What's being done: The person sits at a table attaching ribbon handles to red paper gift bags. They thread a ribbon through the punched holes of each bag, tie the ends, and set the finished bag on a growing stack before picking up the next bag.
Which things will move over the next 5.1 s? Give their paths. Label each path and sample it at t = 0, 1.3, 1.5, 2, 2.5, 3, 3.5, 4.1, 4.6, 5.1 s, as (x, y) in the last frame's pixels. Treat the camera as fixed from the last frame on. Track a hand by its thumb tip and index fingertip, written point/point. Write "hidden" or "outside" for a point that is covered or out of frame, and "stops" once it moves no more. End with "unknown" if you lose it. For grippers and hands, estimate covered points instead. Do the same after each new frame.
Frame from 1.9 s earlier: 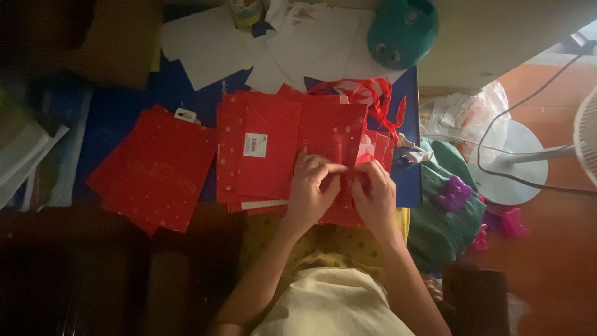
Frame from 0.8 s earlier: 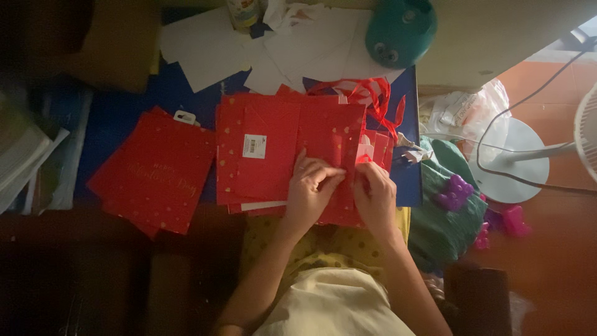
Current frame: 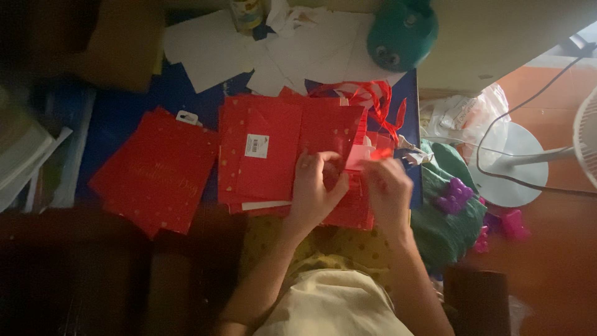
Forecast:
red paper gift bag with gold hearts: (298, 159) (299, 161) (301, 171) (290, 158) (289, 168) (289, 170) (291, 169) (289, 173) stops
left hand: (346, 175)/(338, 157) (300, 171)/(309, 160) (289, 171)/(287, 144) (327, 163)/(332, 154) (342, 184)/(336, 166) (338, 162)/(328, 155) (333, 174)/(328, 174) (319, 181)/(315, 178) (318, 171)/(314, 170) (324, 176)/(319, 176)
right hand: (368, 169)/(364, 164) (366, 168)/(351, 152) (366, 166)/(358, 160) (359, 175)/(360, 167) (362, 180)/(357, 157) (350, 169)/(348, 139) (343, 174)/(341, 160) (341, 183)/(343, 177) (390, 165)/(390, 159) (344, 177)/(343, 163)

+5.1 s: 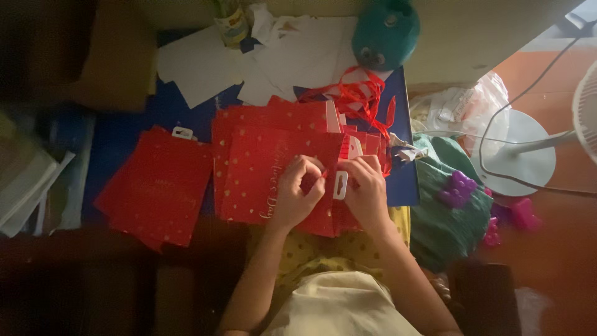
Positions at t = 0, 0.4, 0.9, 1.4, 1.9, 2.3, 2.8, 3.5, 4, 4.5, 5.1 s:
red ribbon handle: (325, 174) (318, 168) (329, 168) (324, 164) (319, 160) (327, 161) (327, 166) (325, 165) (326, 166) (310, 166) (309, 172)
left hand: (320, 180)/(316, 179) (312, 178)/(307, 175) (330, 167)/(324, 166) (335, 168)/(330, 156) (328, 166)/(320, 150) (329, 164)/(321, 164) (327, 165)/(321, 166) (314, 157)/(315, 161) (341, 171)/(331, 152) (321, 159)/(321, 158) (329, 163)/(326, 161)
right hand: (341, 179)/(339, 166) (343, 179)/(341, 168) (341, 178)/(344, 168) (345, 178)/(346, 166) (343, 178)/(346, 168) (345, 176)/(343, 167) (347, 181)/(346, 167) (354, 175)/(355, 168) (356, 178)/(352, 164) (350, 179)/(349, 166) (349, 179)/(348, 167)

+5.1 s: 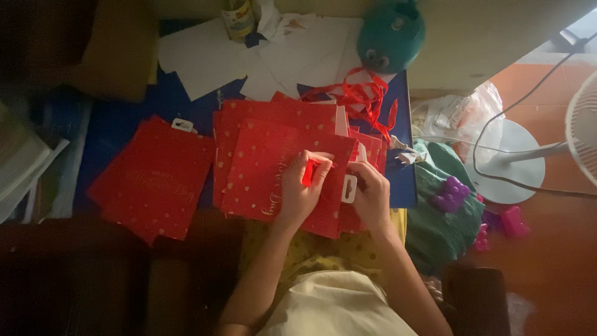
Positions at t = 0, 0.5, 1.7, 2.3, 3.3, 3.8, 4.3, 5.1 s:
red paper gift bag with gold hearts: (287, 177) (287, 177) (291, 177) (284, 163) stops
red ribbon handle: (309, 171) (319, 174) (252, 148) (259, 151) (260, 151) (259, 150) (269, 148) (278, 147)
left hand: (329, 162)/(326, 161) (337, 168)/(331, 165) (329, 190)/(320, 166) (332, 173)/(322, 172) (330, 180)/(325, 175) (331, 180)/(327, 175) (329, 180)/(324, 176) (332, 181)/(332, 170)
right hand: (347, 179)/(347, 167) (345, 181)/(347, 169) (344, 174)/(351, 150) (345, 182)/(345, 171) (352, 170)/(350, 167) (349, 176)/(348, 166) (361, 168)/(359, 166) (349, 183)/(346, 166)

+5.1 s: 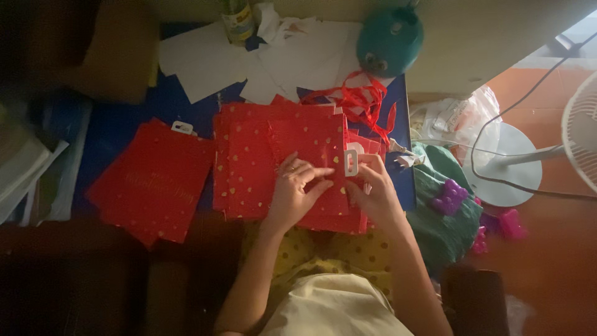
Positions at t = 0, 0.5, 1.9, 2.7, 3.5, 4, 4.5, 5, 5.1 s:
red ribbon handle: (278, 149) (276, 148) (303, 155) (278, 149) (340, 179) stops
left hand: (331, 184)/(331, 173) (332, 189)/(318, 181) (341, 186)/(329, 179) stops

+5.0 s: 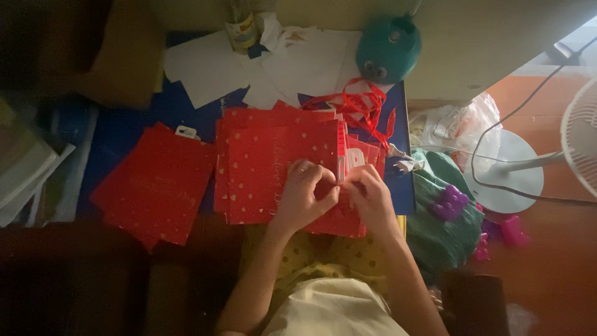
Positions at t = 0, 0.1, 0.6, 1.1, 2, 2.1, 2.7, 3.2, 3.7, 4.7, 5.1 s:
red ribbon handle: (340, 184) (343, 183) (339, 184) (339, 185) (340, 185) (339, 185) (337, 185) (337, 185) (336, 188) (345, 191) (372, 136)
left hand: (335, 189)/(330, 182) (335, 190)/(330, 181) (335, 190)/(330, 181) (336, 190)/(329, 181) (339, 187)/(331, 182) (338, 186)/(332, 182) (332, 191)/(328, 184) (330, 190)/(331, 185) (328, 193)/(328, 190) (337, 208)/(333, 185) (334, 224)/(334, 173)
right hand: (345, 187)/(347, 184) (353, 180)/(352, 178) (345, 185)/(348, 180) (342, 190)/(342, 180) (344, 189)/(346, 177) (346, 187)/(348, 177) (347, 188)/(348, 177) (345, 187)/(348, 179) (344, 196)/(344, 182) (347, 193)/(344, 189) (375, 138)/(372, 132)

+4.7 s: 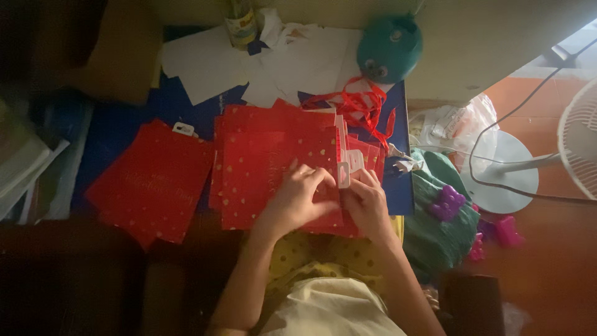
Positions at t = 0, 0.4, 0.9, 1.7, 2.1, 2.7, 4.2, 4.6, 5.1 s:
red paper gift bag with gold hearts: (282, 177) (282, 179) (284, 182) (162, 158) (169, 178) stops
red paper gift bag with gold hearts: hidden hidden hidden (278, 158) (278, 158) (278, 158) (289, 174) stops
red ribbon handle: (343, 190) (371, 136) (357, 106) hidden hidden hidden hidden hidden hidden
left hand: (336, 207)/(332, 185) (333, 224)/(333, 172) (333, 221)/(334, 177) (192, 222)/(188, 207) (254, 170)/(242, 148) (332, 186)/(326, 149) (339, 167)/(333, 163) (336, 176)/(331, 177) (331, 178)/(328, 182)
right hand: (346, 192)/(343, 188) (374, 138)/(372, 132) (350, 125)/(353, 102) (300, 196)/(297, 163) (304, 195)/(299, 171) (326, 185)/(333, 154) (353, 173)/(344, 169) (349, 176)/(350, 157) (354, 179)/(351, 168)

